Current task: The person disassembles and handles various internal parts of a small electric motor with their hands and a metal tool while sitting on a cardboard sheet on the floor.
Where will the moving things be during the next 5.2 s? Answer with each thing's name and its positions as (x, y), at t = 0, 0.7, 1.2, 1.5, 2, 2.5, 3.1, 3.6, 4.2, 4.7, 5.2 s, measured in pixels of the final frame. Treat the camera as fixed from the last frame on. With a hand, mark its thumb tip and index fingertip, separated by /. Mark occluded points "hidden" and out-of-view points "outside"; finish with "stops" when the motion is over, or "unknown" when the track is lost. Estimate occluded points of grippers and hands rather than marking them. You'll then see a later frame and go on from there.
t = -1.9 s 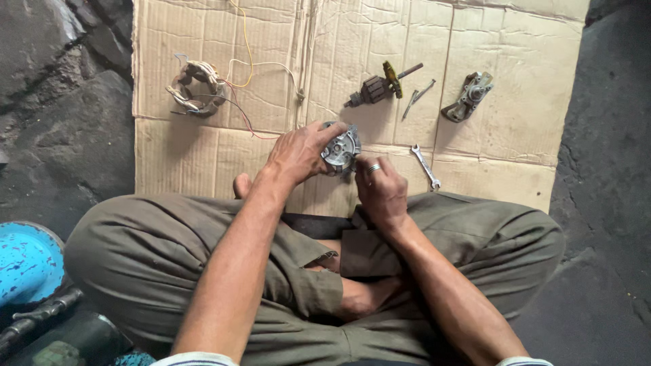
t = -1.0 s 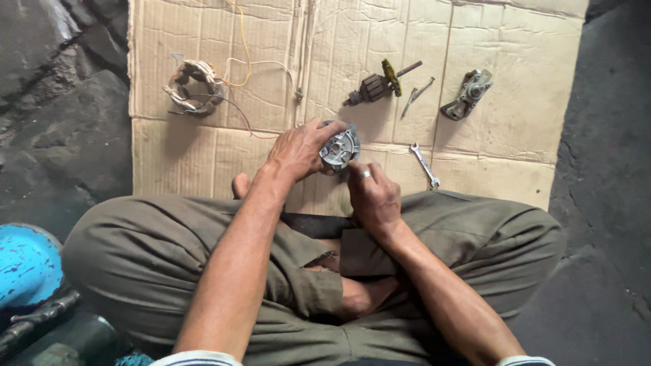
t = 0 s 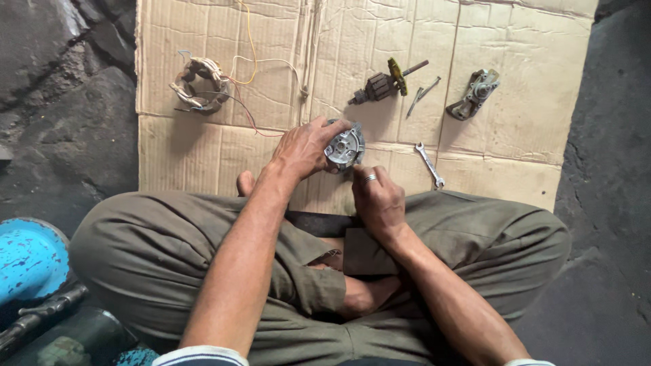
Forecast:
round gray motor end housing: (344, 147) (342, 148) (340, 148) (340, 149) (345, 149) (343, 148) (346, 149) (347, 145) (340, 173) (333, 184) (336, 162)
left hand: (334, 170)/(348, 126) (334, 170)/(346, 126) (335, 170)/(346, 127) (336, 170)/(346, 128) (336, 171)/(347, 128) (337, 171)/(350, 127) (338, 169)/(350, 129) (339, 168)/(351, 125) (329, 181)/(335, 148) (325, 187)/(337, 163) (331, 174)/(330, 127)
right hand: (356, 174)/(356, 171) (356, 177)/(358, 171) (357, 177)/(357, 168) (364, 171)/(362, 165) (361, 171)/(361, 163) (360, 171)/(360, 165) (359, 170)/(360, 164) (353, 170)/(355, 160) (356, 194)/(351, 193) (368, 162)/(365, 154) (353, 182)/(353, 179)

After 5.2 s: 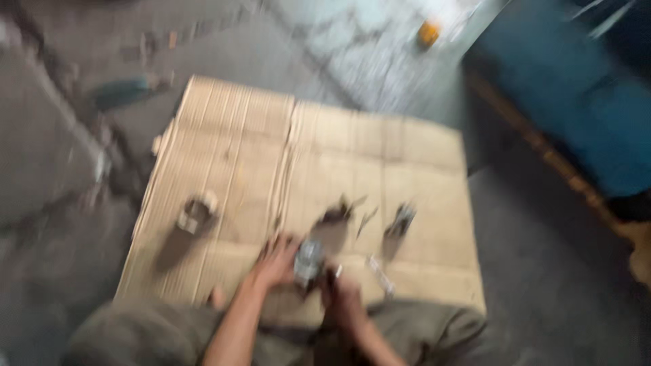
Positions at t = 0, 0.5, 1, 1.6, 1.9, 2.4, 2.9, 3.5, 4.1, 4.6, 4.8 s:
round gray motor end housing: (308, 262) (317, 255) (317, 252) (317, 251) (318, 250) (317, 252) (315, 256) (302, 250) (315, 262) stops
thin flat metal scraper blade: hidden (323, 255) (319, 256) (329, 254) (326, 259) (329, 262) (358, 248) (340, 280) (320, 285) (317, 283) (316, 282)
left hand: (304, 273)/(304, 232) (311, 287)/(310, 228) (311, 286)/(310, 227) (311, 284)/(311, 225) (312, 284)/(310, 225) (312, 286)/(310, 224) (310, 288)/(327, 242) (266, 241)/(295, 219) (305, 252)/(320, 237) stops
right hand: (324, 280)/(323, 277) (326, 264)/(324, 254) (327, 267)/(323, 256) (332, 267)/(329, 256) (331, 269)/(329, 259) (334, 270)/(332, 260) (361, 258)/(361, 251) (349, 294)/(347, 279) (327, 298)/(329, 285) (325, 295)/(323, 283) (325, 298)/(323, 284)

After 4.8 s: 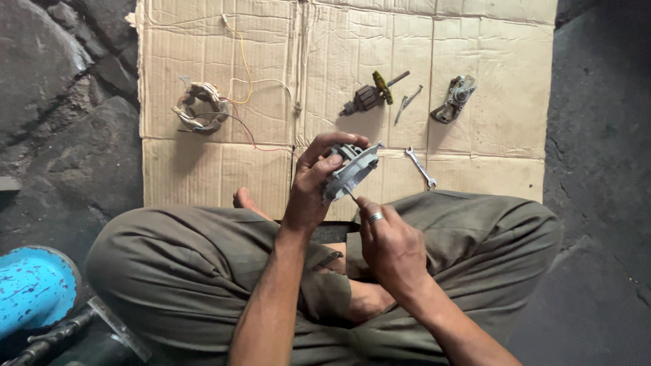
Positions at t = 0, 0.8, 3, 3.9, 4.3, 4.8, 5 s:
round gray motor end housing: (350, 171) (354, 168) hidden (338, 114) stops
thin flat metal scraper blade: (352, 196) (369, 188) hidden (480, 125) (471, 84) (456, 96) (429, 119)
narrow metal motor bearing bracket: (453, 100) (453, 100) (453, 100) (453, 100) (433, 68) (402, 122) (387, 135)
left hand: (336, 161)/(351, 140) (344, 159)/(358, 141) (433, 84)/(415, 55) (374, 136)/(366, 123) (430, 90)/(422, 54) (403, 136)/(392, 121) (387, 144)/(383, 138)
right hand: (364, 213)/(361, 197) (379, 206)/(379, 192) (537, 120)/(532, 101) (491, 103)/(492, 94) (477, 87)/(473, 81) (464, 100)/(457, 97) (441, 125)/(437, 118)

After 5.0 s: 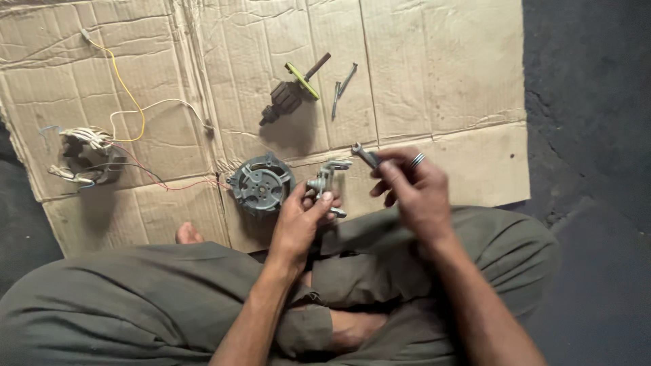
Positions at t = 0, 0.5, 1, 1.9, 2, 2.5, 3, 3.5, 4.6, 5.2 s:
thin flat metal scraper blade: (369, 160) (356, 175) (354, 184) (353, 191) (353, 186) (353, 187) (353, 185) (349, 190) (340, 195) (341, 195)
narrow metal motor bearing bracket: (328, 186) (340, 182) (343, 179) (343, 177) (342, 177) (340, 176) (341, 174) (338, 172) stops
left hand: (331, 195)/(329, 182) (343, 202)/(324, 176) (335, 201)/(331, 165) (338, 199)/(330, 162) (338, 199)/(330, 163) (337, 198)/(328, 161) (338, 199)/(327, 159) (340, 197)/(325, 160) stops
right hand: (384, 165)/(379, 154) (364, 184)/(365, 174) (359, 191)/(358, 181) (357, 200)/(357, 188) (359, 197)/(359, 186) (357, 198)/(357, 187) (356, 196)/(356, 185) (353, 199)/(352, 188) (348, 198)/(347, 190) (348, 200)/(346, 194)

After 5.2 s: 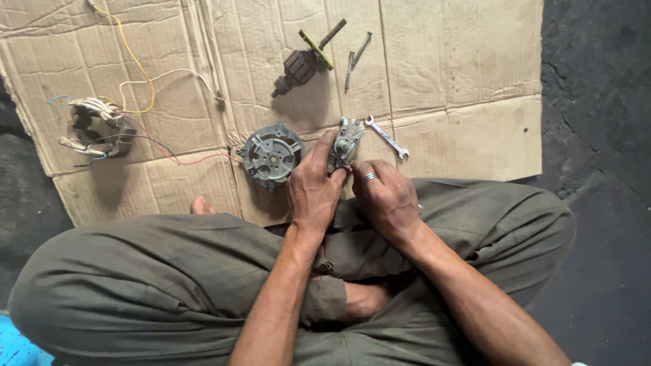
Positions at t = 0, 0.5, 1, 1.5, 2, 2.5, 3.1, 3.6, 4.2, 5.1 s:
thin flat metal scraper blade: (351, 166) (357, 162) (353, 165) (362, 150) (359, 152) (369, 151) (354, 149) (347, 155) (357, 149) (355, 154)
left hand: (344, 169)/(333, 128) (345, 170)/(333, 129) (346, 169)/(332, 129) (350, 170)/(332, 130) (349, 170)/(332, 131) (329, 177)/(320, 123) (333, 160)/(343, 127) stops
right hand: (358, 171)/(357, 165) (359, 171)/(360, 166) (361, 171)/(360, 163) (363, 159)/(364, 150) (364, 158)/(365, 150) (373, 161)/(377, 152) (357, 160)/(358, 149) (355, 168)/(353, 152) (357, 162)/(357, 156) (356, 165)/(357, 157)

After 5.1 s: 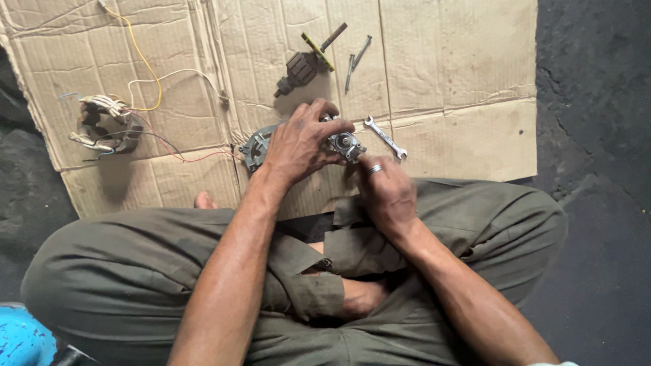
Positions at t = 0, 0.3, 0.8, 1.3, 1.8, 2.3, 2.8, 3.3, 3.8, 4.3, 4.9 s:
thin flat metal scraper blade: (360, 157) (359, 155) (401, 138) (407, 136) (370, 151) (364, 152) (363, 149) (361, 156) (360, 159) stops
left hand: (341, 162)/(348, 130) (342, 163)/(349, 129) (352, 145)/(353, 134) (347, 165)/(359, 151) (356, 157)/(320, 118) (328, 162)/(339, 125) (326, 163)/(343, 126) stops
right hand: (360, 168)/(362, 159) (362, 165)/(364, 156) (402, 144)/(406, 139) (407, 140)/(412, 137) (379, 160)/(381, 152) (370, 161)/(372, 153) (369, 160)/(372, 149) (365, 164)/(366, 156) (363, 169)/(364, 160) (361, 174)/(361, 164) (360, 173)/(361, 166)

